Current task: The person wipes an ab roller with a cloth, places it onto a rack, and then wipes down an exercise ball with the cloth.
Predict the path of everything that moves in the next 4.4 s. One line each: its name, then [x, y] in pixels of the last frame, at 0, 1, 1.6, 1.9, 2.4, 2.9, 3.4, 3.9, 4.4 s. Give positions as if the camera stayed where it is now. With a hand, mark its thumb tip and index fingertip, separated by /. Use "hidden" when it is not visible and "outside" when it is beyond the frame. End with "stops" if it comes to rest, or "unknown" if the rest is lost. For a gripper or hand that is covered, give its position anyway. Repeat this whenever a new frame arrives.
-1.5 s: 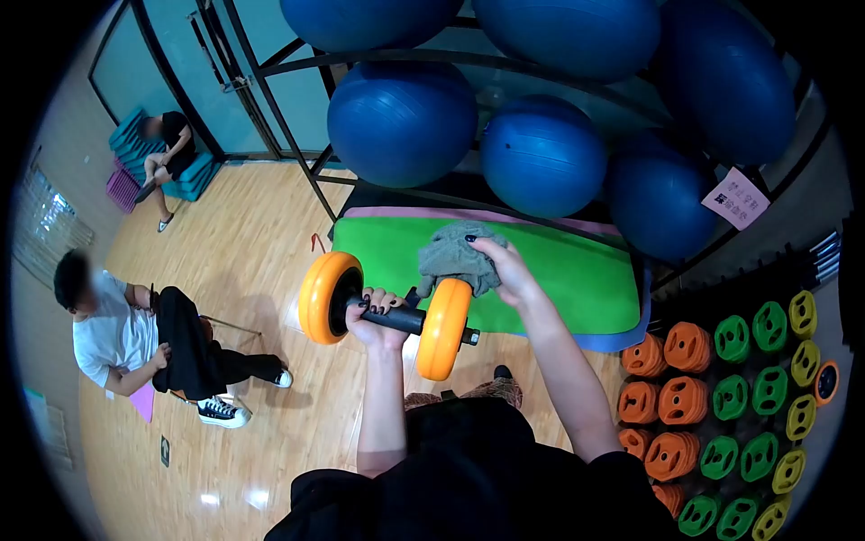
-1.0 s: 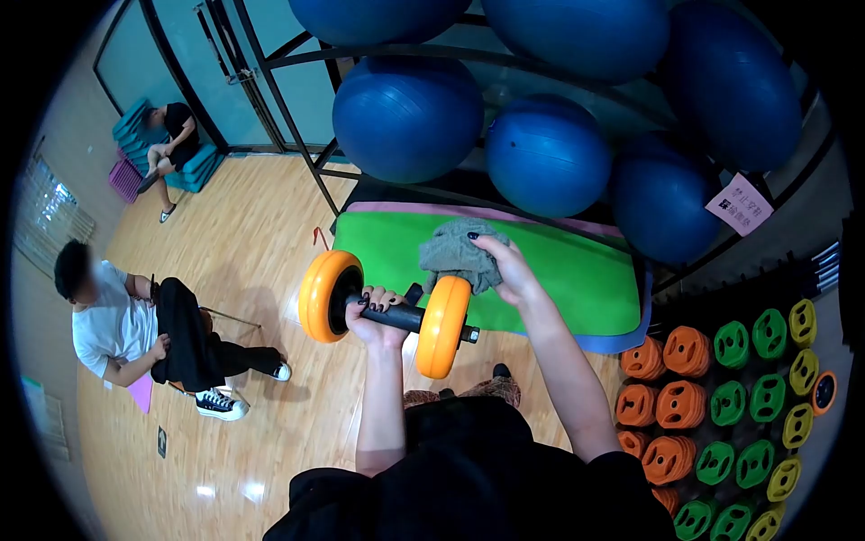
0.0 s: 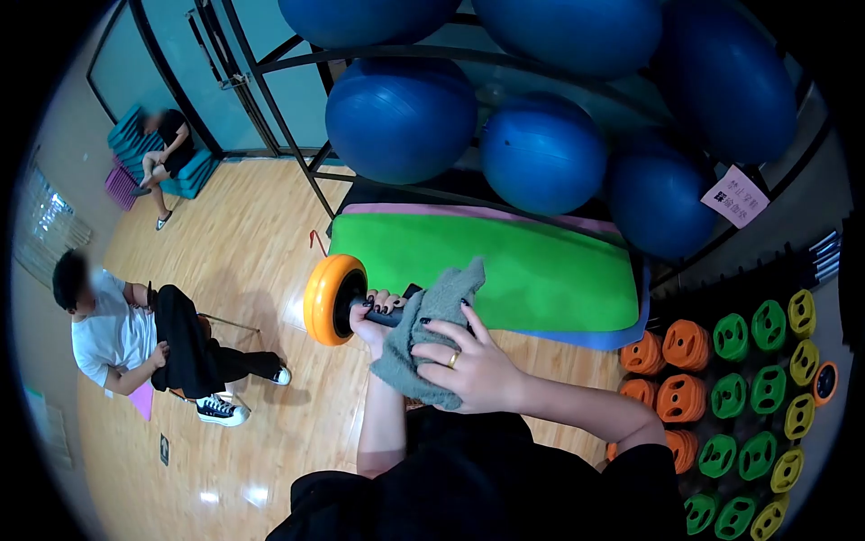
orange two-wheeled ab roller: [385, 316] [387, 319] [385, 325] [428, 350] [478, 437] [463, 495] [438, 471] [415, 373] [451, 334]
gray-green cloth: [426, 335] [460, 261] [460, 278] [517, 326] [579, 459] [563, 495] [512, 491] [509, 343] [427, 357]
left hand: [362, 310]/[367, 308] [359, 310]/[363, 307] [354, 317]/[358, 314] [402, 336]/[407, 332] [458, 427]/[462, 423] [446, 489]/[447, 484] [421, 460]/[425, 457] [401, 365]/[404, 370] [421, 328]/[425, 336]
right hand: [437, 396]/[426, 372] [472, 244]/[458, 242] [471, 273]/[463, 263] [530, 328]/[524, 311] [549, 501]/[578, 461] [544, 513]/[572, 477] [491, 524]/[523, 475] [496, 365]/[522, 327] [431, 418]/[409, 391]

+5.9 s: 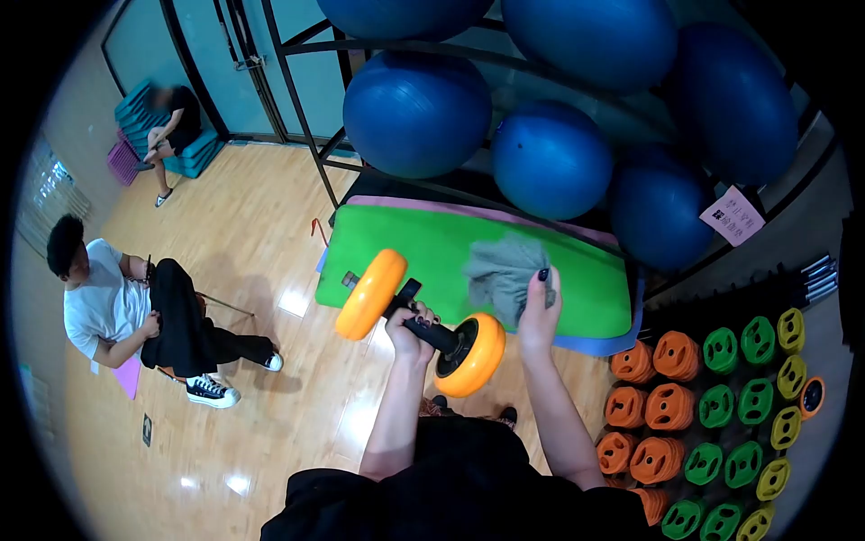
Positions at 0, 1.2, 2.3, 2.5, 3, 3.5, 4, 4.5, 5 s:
orange two-wheeled ab roller: [420, 326] [428, 334] [553, 345] [632, 353] [729, 377] [799, 361] [803, 351] stops
gray-green cloth: [507, 277] [519, 273] [644, 357] [680, 392] [733, 451] [770, 417] [797, 399] [807, 375] [813, 349]
left hand: [409, 312]/[410, 306] [470, 333]/[453, 325] [589, 374]/[578, 357] [660, 382]/[657, 372] [747, 398]/[749, 393] [816, 364]/[811, 369] [816, 353]/[814, 355] [819, 353]/[815, 355] [814, 348]/[809, 347]
right hand: [532, 272]/[529, 259] [523, 276]/[532, 251] [655, 359]/[650, 351] [697, 402]/[694, 395] [745, 457]/[744, 452] [775, 429]/[775, 428] [803, 412]/[800, 412] [809, 381]/[807, 379] [818, 354]/[816, 356]

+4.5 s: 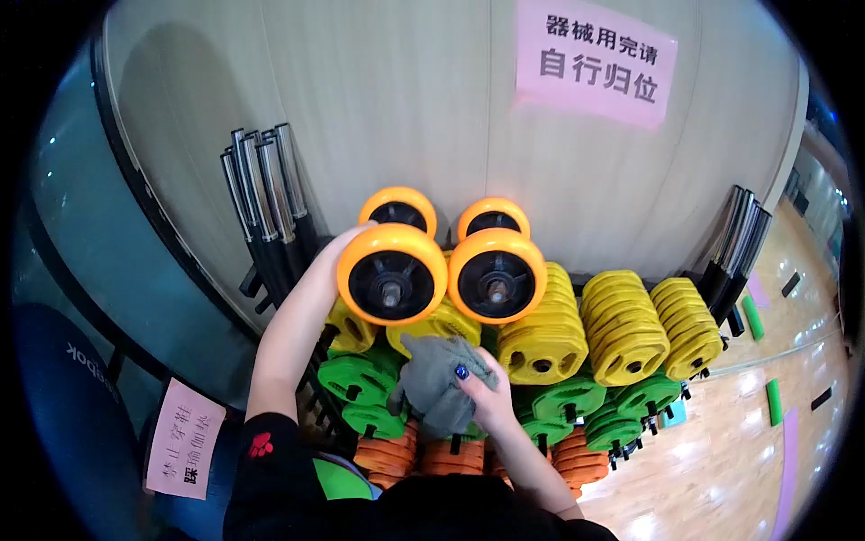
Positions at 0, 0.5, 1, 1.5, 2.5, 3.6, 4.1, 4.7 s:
gray-green cloth: [441, 383] [378, 317] [378, 308] [401, 364] [511, 501] [592, 497] outside hidden
left hand: [396, 232]/[399, 242] [387, 224]/[383, 231] [384, 236]/[376, 221] [382, 366]/[374, 332] [500, 499]/[499, 496] [574, 516]/[582, 509] outside unknown
right hand: [459, 375]/[453, 359] [394, 297]/[397, 287] [394, 281]/[397, 271] [417, 360]/[427, 339] [522, 506]/[520, 487] [592, 482]/[610, 473] [470, 513]/[467, 511] unknown

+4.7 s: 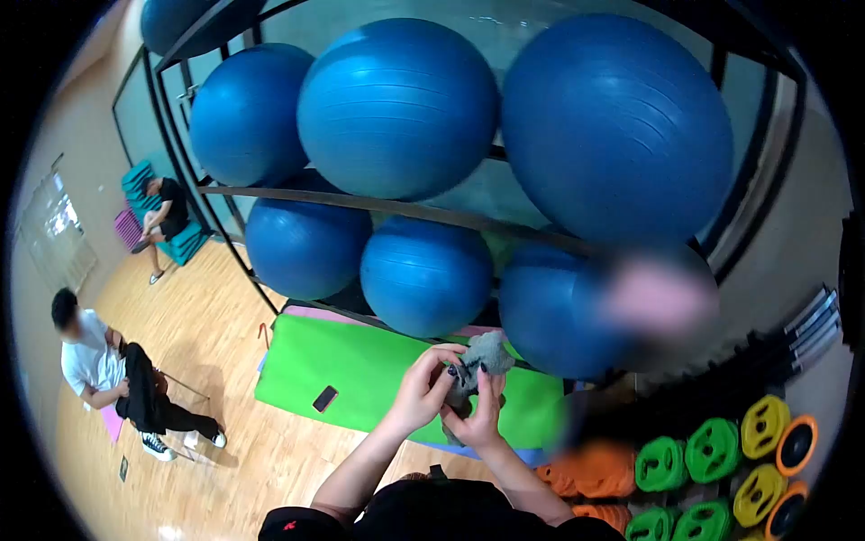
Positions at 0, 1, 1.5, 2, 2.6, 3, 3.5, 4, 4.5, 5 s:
gray-green cloth: [477, 365] [355, 108] [361, 141] [363, 119] [351, 153] [356, 170] [350, 105] [368, 105] [370, 110] [363, 115]
left hand: [451, 368]/[457, 361] [332, 72]/[334, 54] [355, 140]/[349, 113] [356, 83]/[346, 61] [352, 142]/[336, 117] [352, 164]/[341, 137] [326, 46]/[320, 25] [361, 35]/[359, 39] [359, 40]/[355, 28] [357, 56]/[357, 41]
right hand: [438, 406]/[475, 365] [354, 72]/[363, 40] [361, 128]/[363, 102] [361, 81]/[365, 59] [358, 142]/[359, 115] [362, 161]/[359, 137] [347, 50]/[351, 31] [370, 32]/[378, 23] [368, 37]/[380, 26] [369, 49]/[382, 36]

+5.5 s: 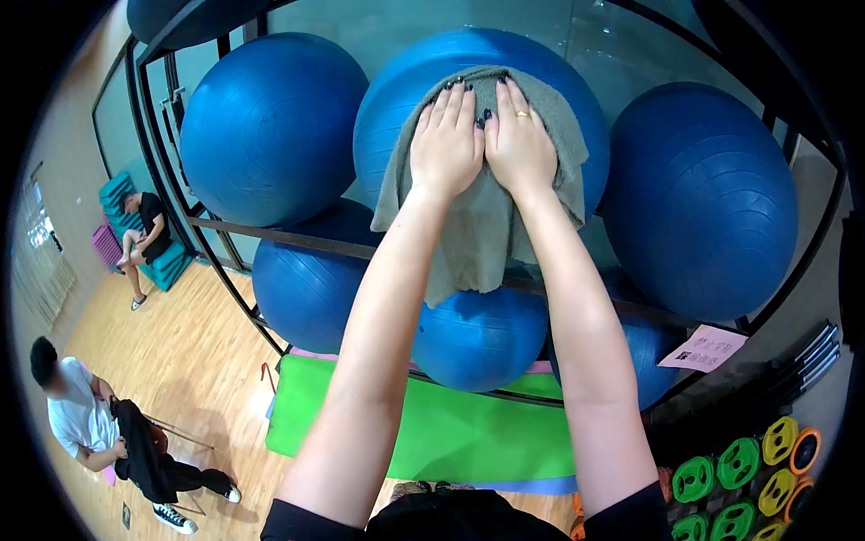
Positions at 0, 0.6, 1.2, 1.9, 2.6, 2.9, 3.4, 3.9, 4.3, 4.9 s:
gray-green cloth: [480, 183] [476, 253] [450, 293] [388, 343] [442, 291] [499, 261] [569, 294] [579, 388] [556, 484] outside
blue exercise ball: [481, 146] [481, 146] [481, 146] [481, 146] [481, 146] [481, 146] [484, 141] [476, 190] [379, 469] outside
left hand: [476, 125]/[469, 89] [460, 232]/[453, 191] [411, 265]/[422, 266] [348, 290]/[366, 297] [302, 236]/[300, 239] [352, 144]/[362, 152] [364, 106]/[360, 141] [203, 355]/[237, 322] outside/[297, 534] outside
right hand: [491, 116]/[502, 85] [473, 227]/[488, 186] [483, 285]/[485, 242] [460, 338]/[417, 341] [566, 250]/[560, 240] [621, 206]/[615, 198] [605, 197]/[589, 200] [653, 296]/[617, 282] [521, 382]/[501, 379] [339, 537]/[343, 534]

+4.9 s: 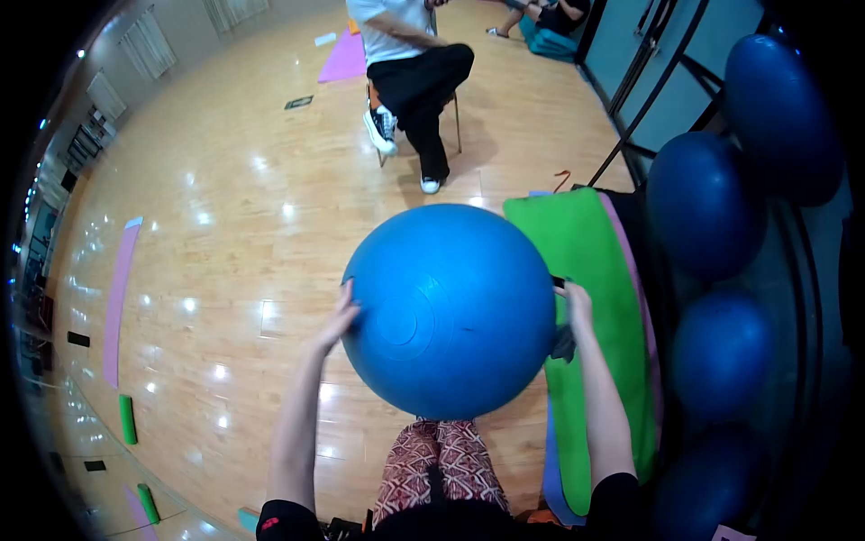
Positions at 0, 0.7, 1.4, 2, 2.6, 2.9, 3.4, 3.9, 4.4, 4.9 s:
gray-green cloth: [562, 338] [480, 272] [470, 297] [475, 299] [448, 296] [441, 288] [444, 290] [458, 282] [469, 288] [455, 297]
blue exercise ball: [449, 311] [426, 294] [418, 312] [422, 313] [420, 310] [418, 306] [413, 311] [417, 310] [423, 313] [417, 316]
left hand: [358, 299]/[345, 277] [417, 281]/[406, 254] [407, 303]/[393, 276] [416, 308]/[399, 281] [426, 306]/[404, 279] [416, 295]/[394, 269] [414, 306]/[390, 279] [401, 272]/[395, 269] [413, 275]/[409, 269] [396, 280]/[393, 274]
right hand: [568, 280]/[560, 285] [448, 262]/[463, 250] [442, 284]/[450, 272] [452, 285]/[459, 277] [419, 298]/[419, 290] [421, 289]/[416, 278] [410, 290]/[414, 286] [417, 261]/[424, 256] [432, 263]/[438, 260] [415, 272]/[421, 268]

